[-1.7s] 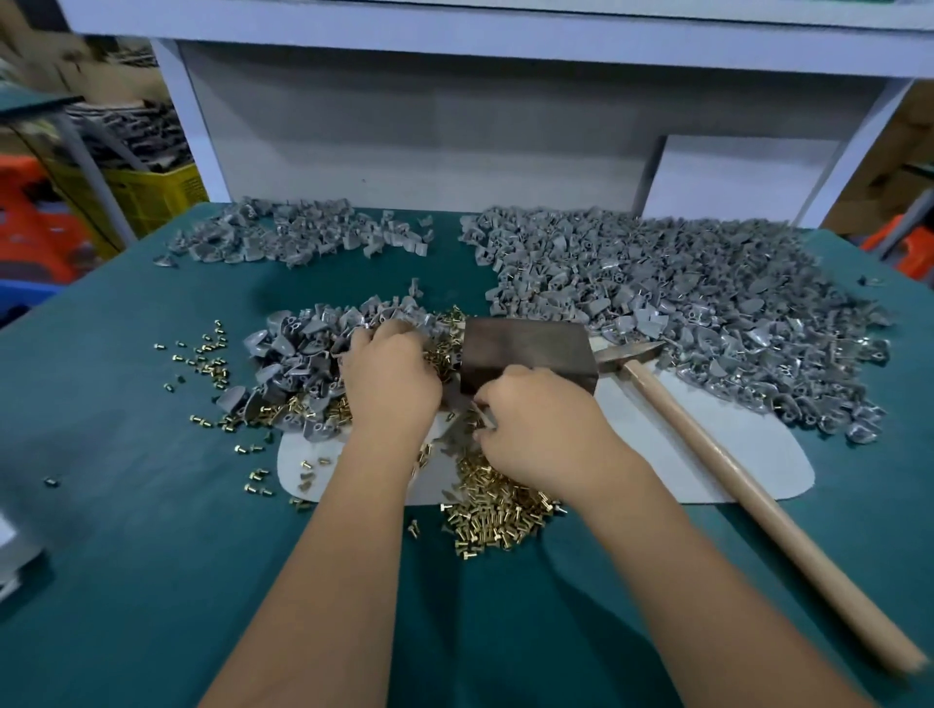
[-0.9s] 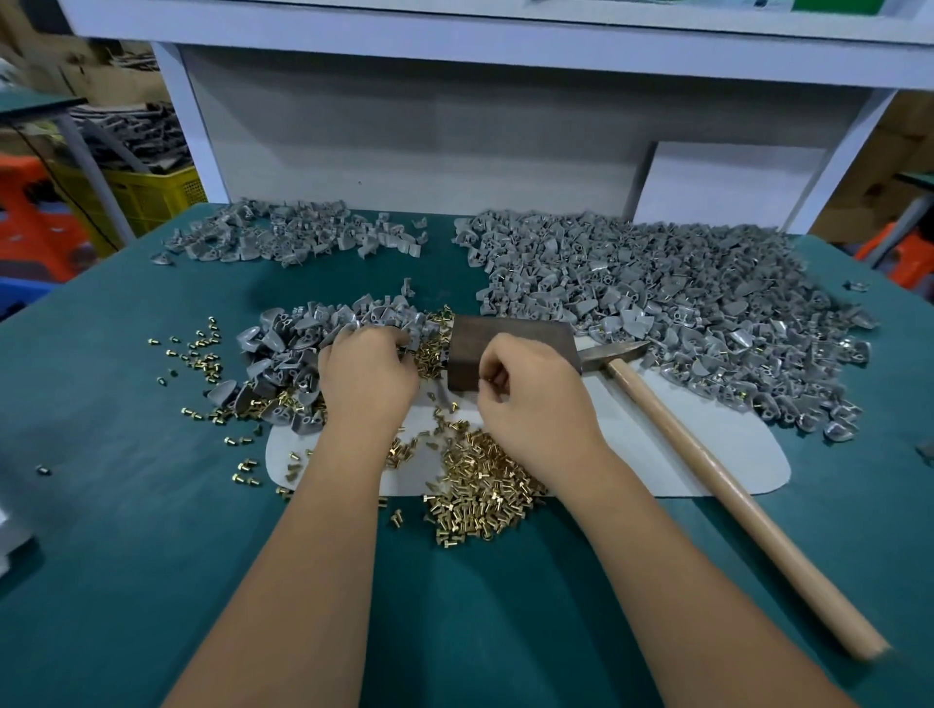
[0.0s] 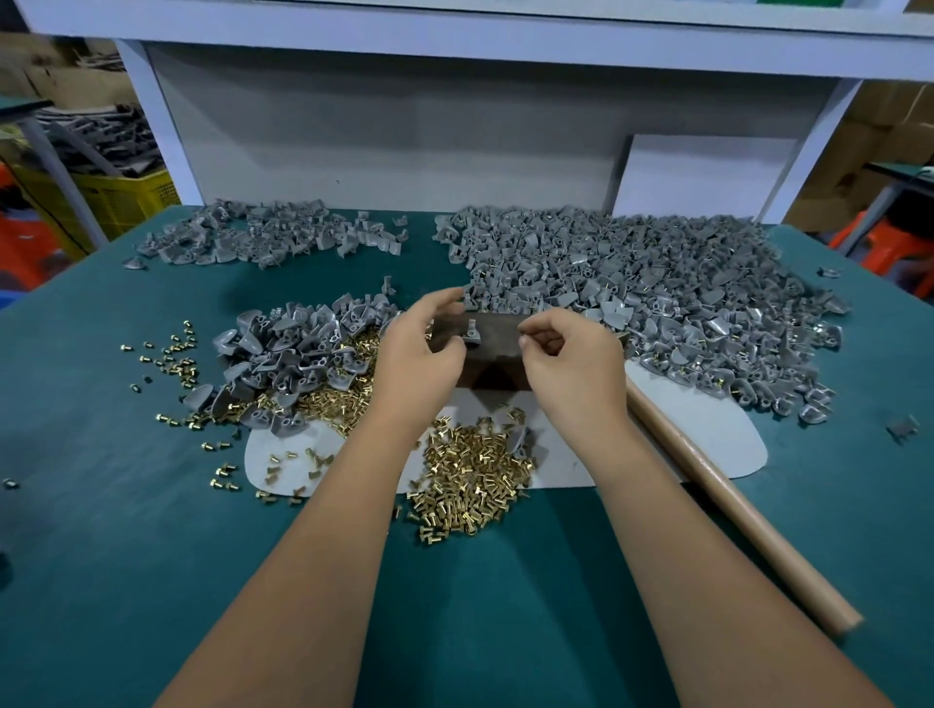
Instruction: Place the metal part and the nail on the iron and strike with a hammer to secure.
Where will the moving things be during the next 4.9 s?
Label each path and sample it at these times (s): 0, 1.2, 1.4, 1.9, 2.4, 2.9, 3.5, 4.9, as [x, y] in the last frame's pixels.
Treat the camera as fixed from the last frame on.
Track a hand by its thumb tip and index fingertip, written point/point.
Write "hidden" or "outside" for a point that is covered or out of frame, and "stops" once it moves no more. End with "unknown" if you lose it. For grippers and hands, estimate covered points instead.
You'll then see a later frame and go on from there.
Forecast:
wooden-handled hammer: [706, 473] [706, 473] [706, 473] [706, 473] [706, 473] [706, 473] [706, 473] [682, 381]
small gray metal part: [471, 334] [483, 340] [481, 335] [482, 336] [491, 336] [482, 337] [483, 336] [493, 339]
left hand: [454, 338]/[461, 287] [475, 338]/[466, 290] [475, 340]/[467, 292] [478, 338]/[466, 296] [476, 338]/[470, 296] [478, 337]/[472, 299] [479, 336]/[475, 298] [475, 329]/[480, 332]
right hand: [527, 337]/[513, 329] [497, 329]/[484, 327] [492, 329]/[480, 330] [496, 327]/[483, 334] [516, 318]/[488, 313] [493, 324]/[491, 334] [491, 328]/[494, 336] [567, 322]/[538, 265]

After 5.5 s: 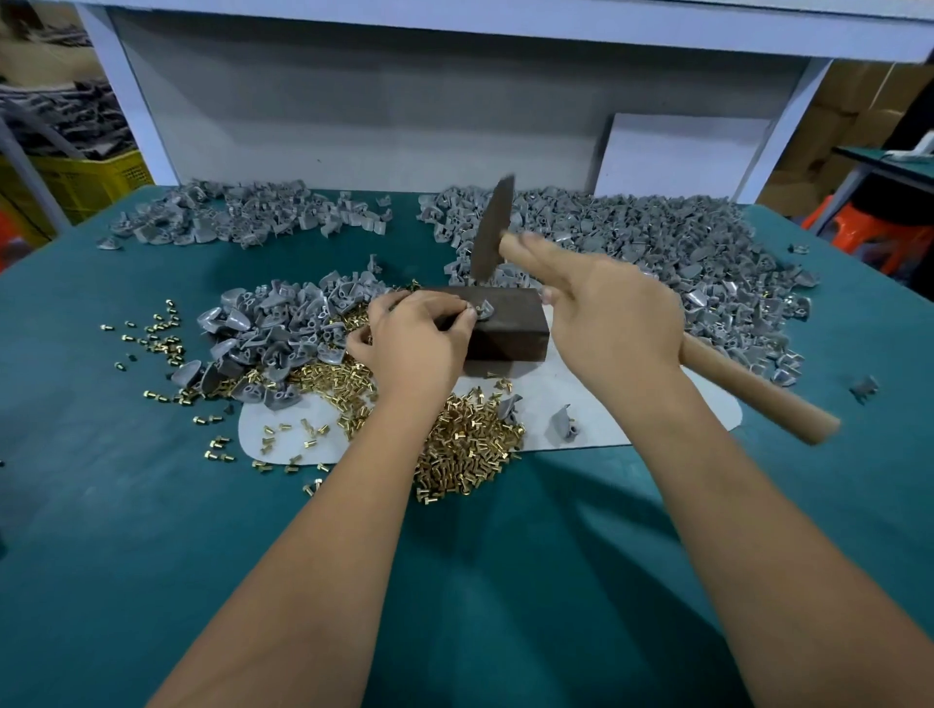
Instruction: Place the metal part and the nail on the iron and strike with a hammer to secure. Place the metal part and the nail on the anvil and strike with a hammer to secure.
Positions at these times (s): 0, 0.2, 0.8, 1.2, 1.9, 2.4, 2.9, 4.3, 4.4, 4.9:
wooden-handled hammer: [642, 330] [639, 345] [640, 351] [639, 365] [678, 404] [676, 415] stops
small gray metal part: [485, 309] [484, 311] [483, 310] [482, 307] [478, 310] [494, 315] [521, 325] hidden hidden hidden
small gray metal part: [563, 423] [563, 423] [563, 423] [563, 423] [563, 423] [563, 423] [563, 423] [556, 405] [553, 396] [526, 336]
left hand: [465, 302]/[466, 305] [465, 303]/[466, 305] [467, 302]/[470, 306] [467, 301]/[470, 306] [468, 302]/[474, 310] [482, 306]/[485, 307] [508, 323]/[508, 288] [540, 405]/[569, 384] [537, 398]/[571, 373] [511, 337]/[517, 311]
right hand: [552, 279]/[527, 216] [543, 298]/[513, 239] [554, 292]/[530, 226] [569, 314]/[550, 247] [610, 344]/[611, 338] [565, 319]/[579, 286] [521, 328]/[519, 315] [591, 307]/[570, 291] [591, 307]/[569, 293] [533, 340]/[530, 326]

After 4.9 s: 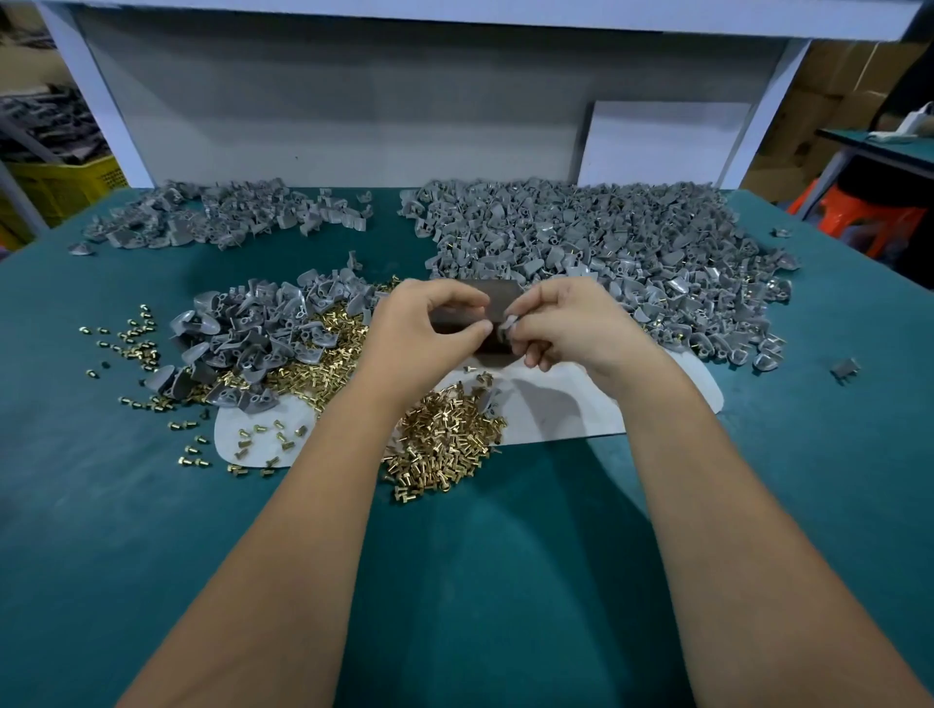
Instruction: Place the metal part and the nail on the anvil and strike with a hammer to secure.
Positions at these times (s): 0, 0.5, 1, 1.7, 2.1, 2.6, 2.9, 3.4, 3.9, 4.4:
dark iron anvil block: [464, 315] [464, 315] [464, 315] [464, 315] [464, 315] [464, 315] [464, 315] [462, 314] [461, 331] [457, 336]
small gray metal part: [490, 399] [471, 352] [451, 304] [436, 300] hidden hidden hidden hidden hidden hidden
small gray metal part: hidden hidden hidden hidden hidden hidden [393, 287] [416, 292] [436, 304] [439, 304]
left hand: [489, 329]/[493, 304] [485, 378]/[503, 366] [441, 293]/[449, 278] [371, 282]/[391, 255] [331, 315]/[351, 287] [356, 305]/[363, 295] [394, 293]/[394, 271] [417, 300]/[416, 281] [431, 295]/[432, 290] [436, 314]/[446, 284]
right hand: [512, 332]/[508, 318] [546, 307]/[518, 302] [497, 330]/[469, 297] [443, 306]/[428, 263] [477, 244]/[468, 216] [380, 398]/[398, 386] [408, 380]/[398, 382] [527, 286]/[523, 304] [506, 281]/[501, 285] [486, 304]/[480, 280]

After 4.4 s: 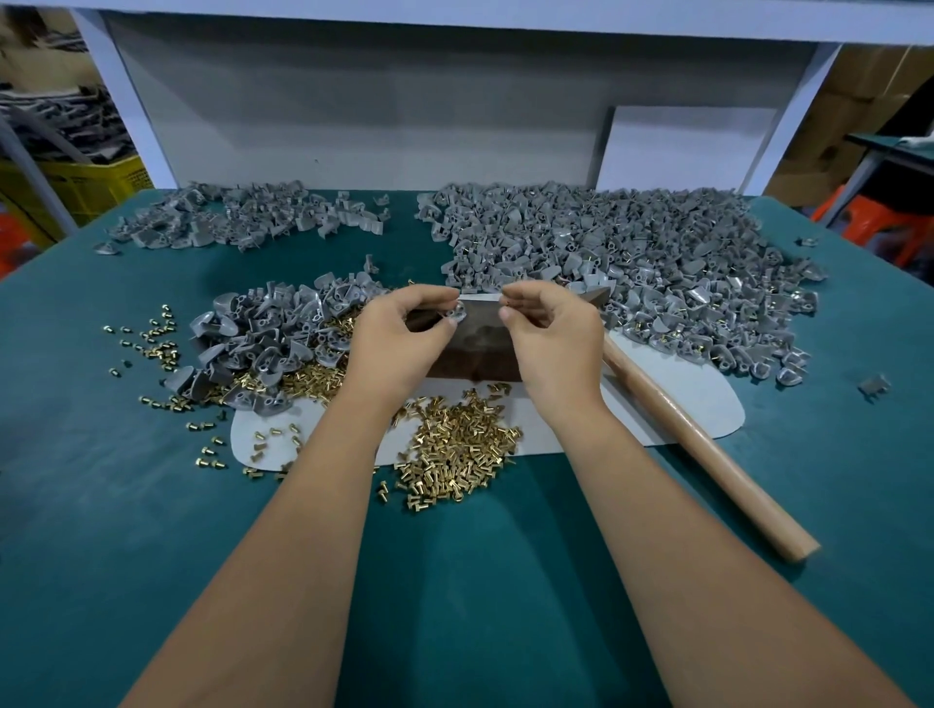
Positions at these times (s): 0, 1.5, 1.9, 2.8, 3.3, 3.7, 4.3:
small gray metal part: [455, 311] [472, 325] stops
left hand: [452, 321]/[462, 291] [470, 329]/[472, 294] [463, 334]/[466, 304] [467, 334]/[476, 307] [466, 320]/[465, 296] [468, 326]/[472, 309] [469, 330]/[478, 314]
right hand: [503, 312]/[497, 288] [481, 321]/[474, 268] [484, 323]/[451, 277] [476, 316]/[477, 322] [506, 294]/[485, 311] [480, 312]/[476, 319] [480, 311]/[476, 321]

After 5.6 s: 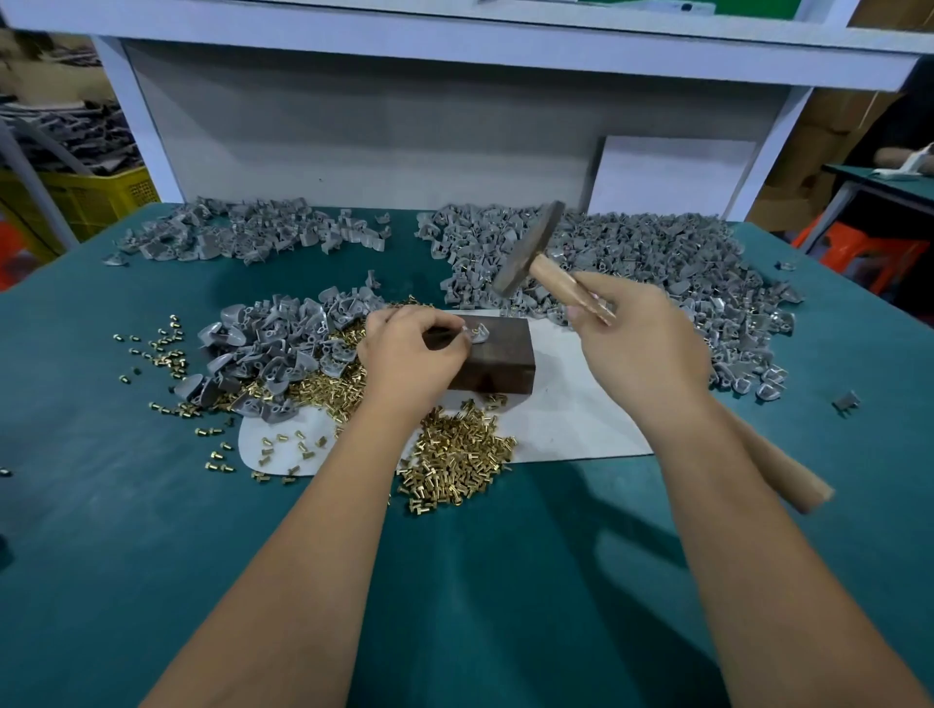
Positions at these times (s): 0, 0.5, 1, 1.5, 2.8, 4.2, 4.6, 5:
wooden-handled hammer: [660, 368] [656, 367] [638, 372] [643, 376] [617, 380] [662, 444] stops
right hand: [573, 299]/[567, 282] [549, 310]/[531, 270] [538, 317]/[518, 270] [545, 353]/[507, 296] [544, 336]/[518, 274] [518, 313]/[509, 311] [484, 319]/[485, 330] [491, 322]/[490, 334]

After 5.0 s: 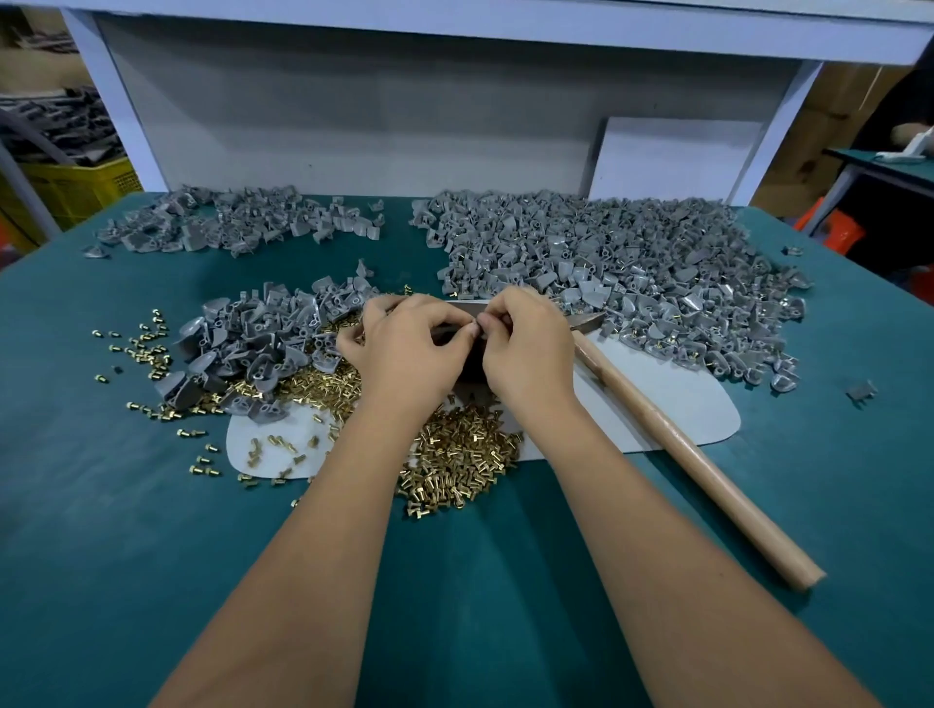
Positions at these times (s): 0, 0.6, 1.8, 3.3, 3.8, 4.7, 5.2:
wooden-handled hammer: [674, 441] [674, 441] [713, 271] [672, 328] [676, 337] [650, 411] [648, 420]
right hand: [492, 312]/[491, 325] [492, 317]/[488, 323] [561, 250]/[519, 220] [561, 273]/[536, 208] [559, 284]/[517, 222] [586, 333]/[592, 324] [487, 315]/[482, 322]

